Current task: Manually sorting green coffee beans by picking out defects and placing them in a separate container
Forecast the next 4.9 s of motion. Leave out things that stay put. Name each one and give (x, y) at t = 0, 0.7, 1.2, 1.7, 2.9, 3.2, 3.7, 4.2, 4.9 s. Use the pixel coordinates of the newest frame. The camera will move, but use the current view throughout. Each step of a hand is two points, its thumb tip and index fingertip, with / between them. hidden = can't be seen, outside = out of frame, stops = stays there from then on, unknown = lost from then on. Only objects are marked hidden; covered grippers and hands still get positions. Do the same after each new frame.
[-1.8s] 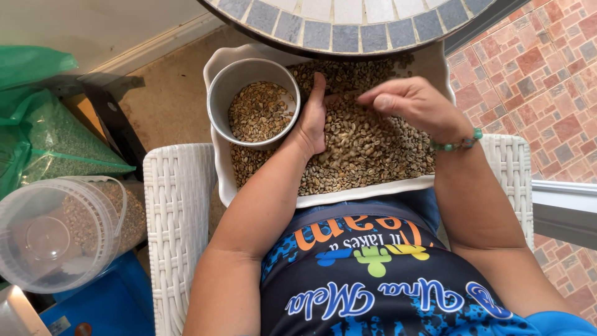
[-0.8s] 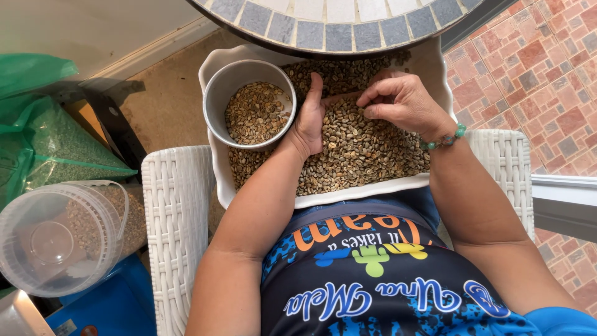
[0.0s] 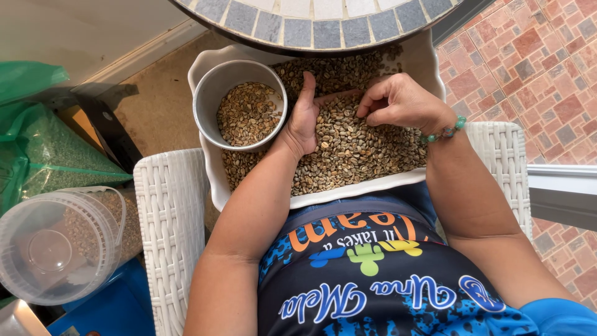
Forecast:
right hand: (366, 123)/(359, 116) (360, 119)/(360, 116) (345, 116)/(344, 111) (356, 94)/(357, 90) (334, 112)/(338, 108) (351, 101)/(353, 97) (357, 91)/(357, 89) (358, 95)/(357, 91) (344, 101)/(347, 98)

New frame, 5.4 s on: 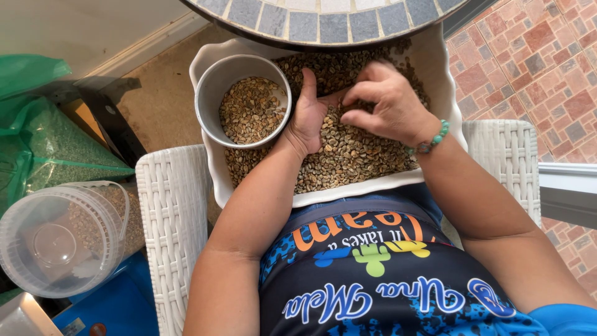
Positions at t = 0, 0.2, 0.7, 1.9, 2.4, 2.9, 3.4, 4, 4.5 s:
left hand: (304, 70)/(364, 83) (306, 68)/(362, 84) (352, 76)/(360, 83) (337, 70)/(343, 83) (336, 63)/(369, 97) (331, 63)/(370, 101) (329, 65)/(367, 100) (331, 67)/(366, 99) (324, 66)/(363, 96)
right hand: (340, 118)/(348, 104) (349, 97)/(352, 93) (430, 174)/(424, 184) (380, 127)/(352, 130) (385, 90)/(384, 82) (376, 97)/(376, 82) (359, 130)/(358, 124) (351, 126)/(358, 122) (362, 111)/(367, 111)

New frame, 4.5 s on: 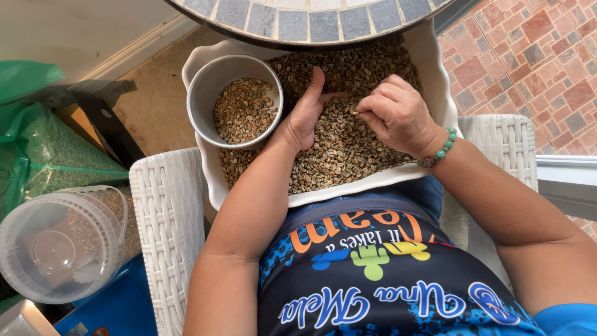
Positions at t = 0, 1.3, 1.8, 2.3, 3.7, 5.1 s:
defective coffee bean: (354, 112) hidden (262, 111) hidden hidden hidden
left hand: (315, 65)/(357, 95) (317, 63)/(357, 93) (339, 84)/(351, 77) (315, 66)/(357, 92) (315, 66)/(353, 88) (345, 88)/(357, 95)
right hand: (355, 110)/(360, 110) (352, 111)/(355, 114) (262, 95)/(266, 105) (326, 172)/(318, 164) (331, 141)/(337, 142) (336, 109)/(336, 108)

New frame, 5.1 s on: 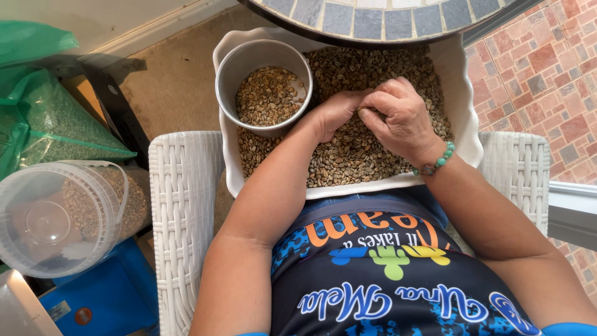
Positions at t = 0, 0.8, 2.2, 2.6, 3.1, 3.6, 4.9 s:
left hand: (369, 89)/(378, 98) (365, 103)/(379, 108) (381, 107)/(374, 119) (373, 80)/(362, 106) (370, 79)/(363, 116) (378, 90)/(368, 109) (296, 123)/(301, 122)
right hand: (362, 107)/(363, 107) (361, 100)/(359, 101) (342, 161)/(348, 169) (351, 154)/(344, 161) (376, 117)/(368, 122) (381, 102)/(375, 109) (340, 155)/(340, 150)

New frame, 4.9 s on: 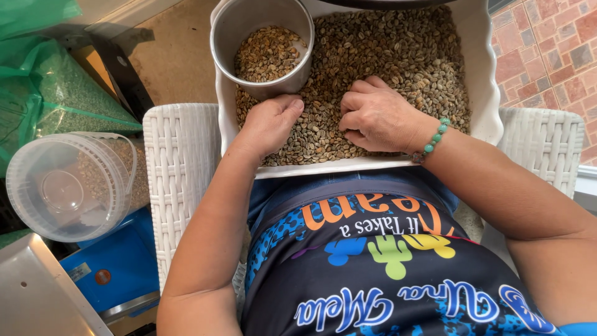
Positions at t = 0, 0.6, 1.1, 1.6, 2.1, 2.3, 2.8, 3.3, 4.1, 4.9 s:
defective coffee bean: hidden hidden hidden hidden hidden hidden (325, 110) (264, 28) hidden hidden
left hand: (299, 99)/(306, 98) (302, 103)/(306, 100) (303, 105)/(309, 99) (300, 106)/(304, 117) (304, 101)/(311, 100) (305, 100)/(312, 99) (306, 94)/(312, 97) (306, 98)/(308, 113) (301, 85)/(310, 100) (303, 85)/(311, 101)
right hand: (346, 134)/(346, 128) (342, 134)/(345, 130) (336, 101)/(345, 107) (278, 36)/(267, 30) (328, 135)/(323, 125) (324, 128)/(325, 126) (327, 101)/(333, 112) (267, 23)/(266, 18) (323, 109)/(321, 102) (312, 98)/(317, 102)

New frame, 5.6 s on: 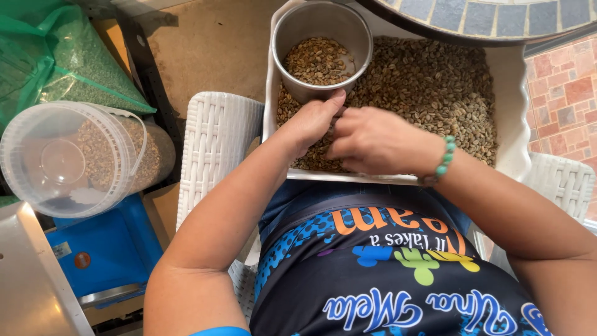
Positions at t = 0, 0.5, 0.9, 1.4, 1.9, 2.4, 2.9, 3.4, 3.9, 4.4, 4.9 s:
left hand: (350, 89)/(354, 117) (352, 87)/(345, 109) (350, 96)/(348, 117) (350, 110)/(345, 118) (343, 95)/(334, 128) (348, 92)/(347, 114) (346, 108)/(335, 115) (334, 123)/(326, 124) (389, 92)/(362, 106) (388, 82)/(387, 110) (376, 76)/(387, 119)
right hand: (343, 164)/(332, 156) (392, 131)/(375, 135) (407, 107)/(403, 112) (402, 102)/(392, 103) (406, 101)/(391, 103) (358, 140)/(350, 118) (376, 134)/(376, 126) (380, 127)/(379, 121) (405, 103)/(392, 101) (418, 94)/(405, 90) (428, 91)/(416, 88)

